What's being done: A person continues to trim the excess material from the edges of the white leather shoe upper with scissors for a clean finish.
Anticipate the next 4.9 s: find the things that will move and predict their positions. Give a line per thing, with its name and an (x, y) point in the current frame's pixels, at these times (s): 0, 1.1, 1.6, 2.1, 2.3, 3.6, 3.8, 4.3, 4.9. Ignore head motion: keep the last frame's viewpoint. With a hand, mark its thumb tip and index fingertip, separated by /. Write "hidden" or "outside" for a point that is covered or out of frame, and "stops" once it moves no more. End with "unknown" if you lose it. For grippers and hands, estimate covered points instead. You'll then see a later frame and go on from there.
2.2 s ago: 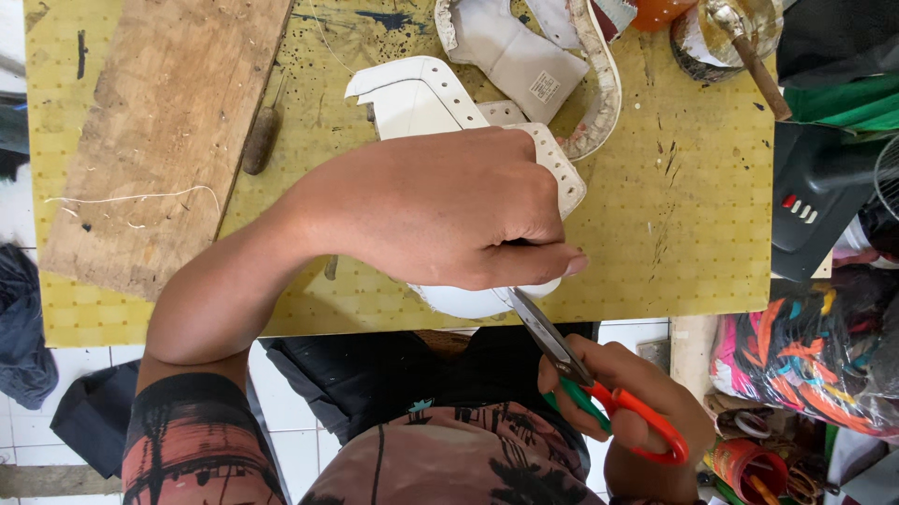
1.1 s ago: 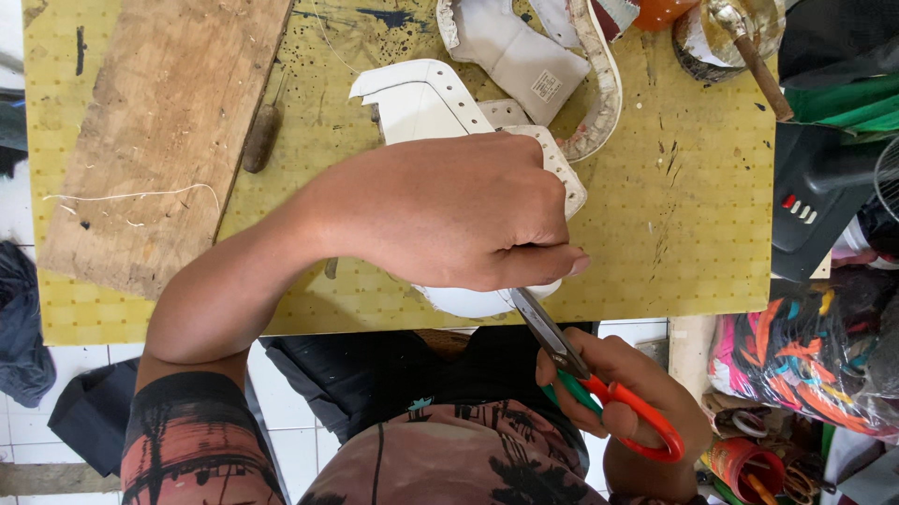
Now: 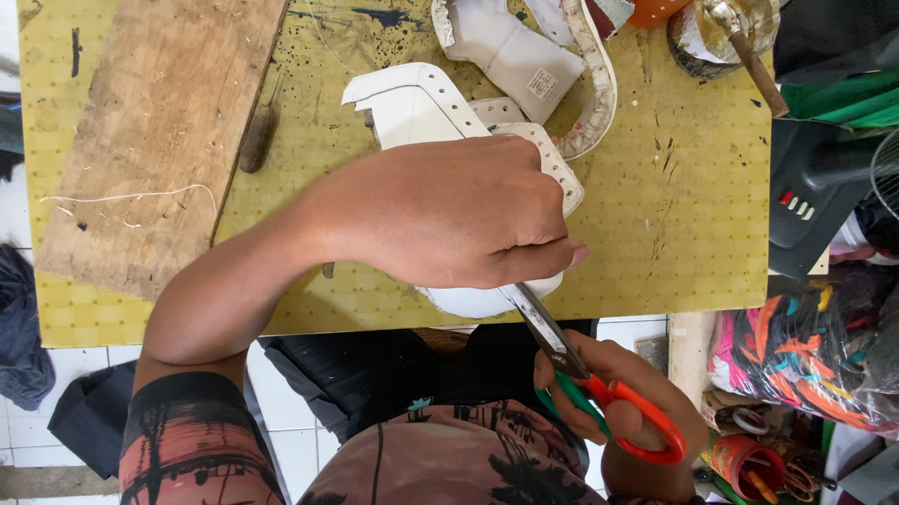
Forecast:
white leather shoe upper (heel section): (473, 296) (492, 284) (485, 289) (482, 291) (481, 298) (481, 294) (482, 294) (485, 291) (471, 226)
scissors with red and green handles: (569, 365) (603, 359) (581, 370) (577, 369) (575, 370) (573, 368) (572, 368) (573, 367) (655, 339)
left hand: (584, 266)/(472, 242) (588, 264)/(485, 239) (585, 268)/(488, 248) (586, 274)/(488, 252) (584, 281)/(496, 262) (582, 274)/(492, 260) (582, 274)/(492, 258) (592, 267)/(495, 251) (552, 156)/(434, 156)
right hand: (621, 418)/(533, 391) (656, 429)/(569, 381) (663, 432)/(545, 399) (644, 433)/(537, 396) (627, 427)/(543, 396) (629, 425)/(538, 398) (615, 421)/(540, 395) (618, 427)/(540, 397) (594, 385)/(612, 336)

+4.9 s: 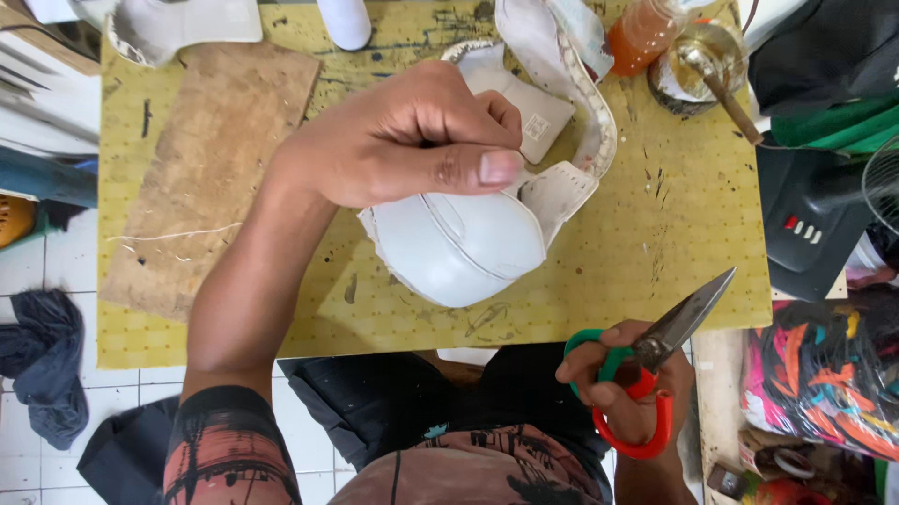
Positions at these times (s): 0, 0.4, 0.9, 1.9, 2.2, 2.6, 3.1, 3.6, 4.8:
white leather shoe upper (heel section): (461, 236) (430, 230) (467, 314) (418, 274) (405, 304) (406, 302) (394, 305) (406, 292) (395, 283)
scissors with red and green handles: (650, 351) (622, 308) (631, 316) (593, 324) (607, 347) (567, 435) (541, 434) (541, 416) (529, 426)
left hand: (516, 178)/(432, 184) (476, 157)/(390, 153) (546, 257)/(488, 271) (383, 343)/(390, 306) (385, 365)/(356, 272) (409, 367)/(349, 254) (412, 384)/(343, 278) (436, 376)/(350, 277) (437, 385)/(334, 294)
right hand: (596, 396)/(611, 350) (569, 336)/(594, 311) (523, 358)/(594, 318) (565, 418)/(566, 300) (595, 434)/(563, 332) outside/(520, 459) (607, 490)/(516, 491) (609, 463)/(515, 471) (594, 480)/(496, 479)

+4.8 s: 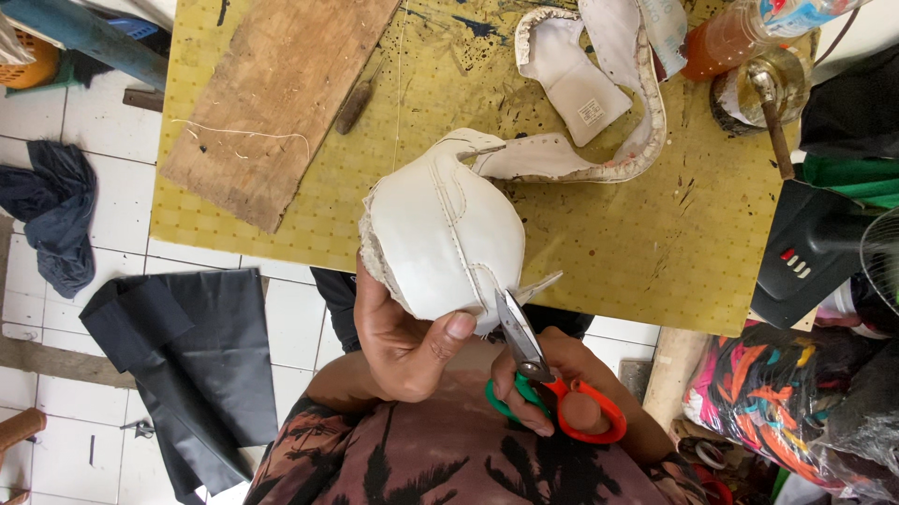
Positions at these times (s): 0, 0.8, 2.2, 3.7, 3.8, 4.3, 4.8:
white leather shoe upper (heel section): (445, 233) (453, 227) (451, 225) (449, 223) (444, 217) (444, 215) (451, 216)
left hand: (462, 324)/(390, 229) (466, 323)/(407, 233) (459, 320)/(400, 225) (458, 322)/(407, 235) (456, 322)/(403, 239) (459, 329)/(409, 249) (458, 327)/(421, 259)

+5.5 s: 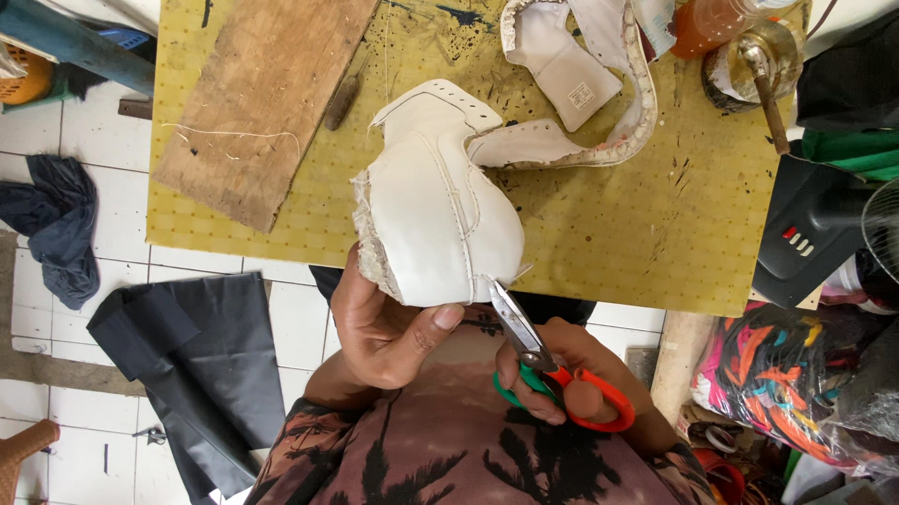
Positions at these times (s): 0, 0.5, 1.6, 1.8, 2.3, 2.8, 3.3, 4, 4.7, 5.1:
white leather shoe upper (heel section): (437, 205) (434, 207) (433, 209) (435, 210) (424, 215) (424, 218) (431, 228) (453, 245) (447, 219) (447, 211)
scissors with red and green handles: (539, 359) (531, 358) (533, 361) (531, 360) (525, 354) (523, 365) (524, 372) (537, 377) (544, 358) (544, 352)
left hand: (448, 314)/(412, 254) (440, 317)/(406, 254) (440, 317)/(411, 257) (438, 316)/(413, 262) (438, 313)/(410, 258) (442, 311)/(407, 263) (445, 321)/(410, 269) (456, 335)/(433, 299) (461, 305)/(431, 251) (463, 300)/(427, 256)
right hand: (578, 401)/(500, 391) (567, 400)/(497, 392) (578, 395)/(501, 397) (572, 398)/(498, 396) (567, 399)/(497, 386) (564, 405)/(492, 402) (572, 404)/(497, 410) (588, 423)/(513, 411) (592, 379)/(519, 401) (589, 374)/(519, 396)

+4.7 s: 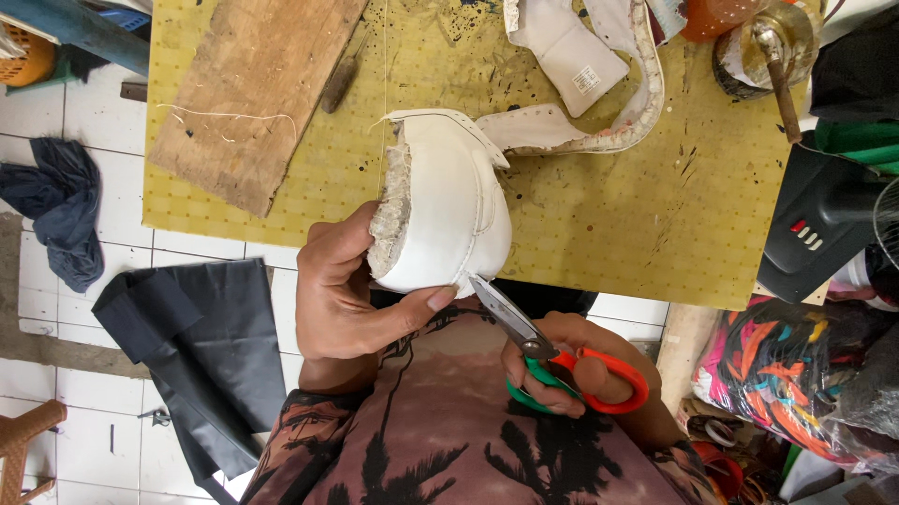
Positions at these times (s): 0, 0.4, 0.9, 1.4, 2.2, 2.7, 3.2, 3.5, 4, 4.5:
left hand: (456, 293)/(426, 238) (458, 288)/(422, 243) (458, 283)/(415, 255) (461, 299)/(431, 261) (453, 309)/(427, 270) (452, 297)/(423, 247) (452, 297)/(420, 253) (451, 303)/(420, 263) (453, 304)/(423, 273) (455, 301)/(434, 258)
right hand: (586, 371)/(513, 391) (584, 365)/(513, 386) (584, 361)/(510, 383) (578, 376)/(510, 387) (580, 389)/(515, 387) (576, 379)/(506, 390) (574, 379)/(505, 388) (572, 381)/(506, 388) (582, 385)/(512, 388) (570, 380)/(523, 378)

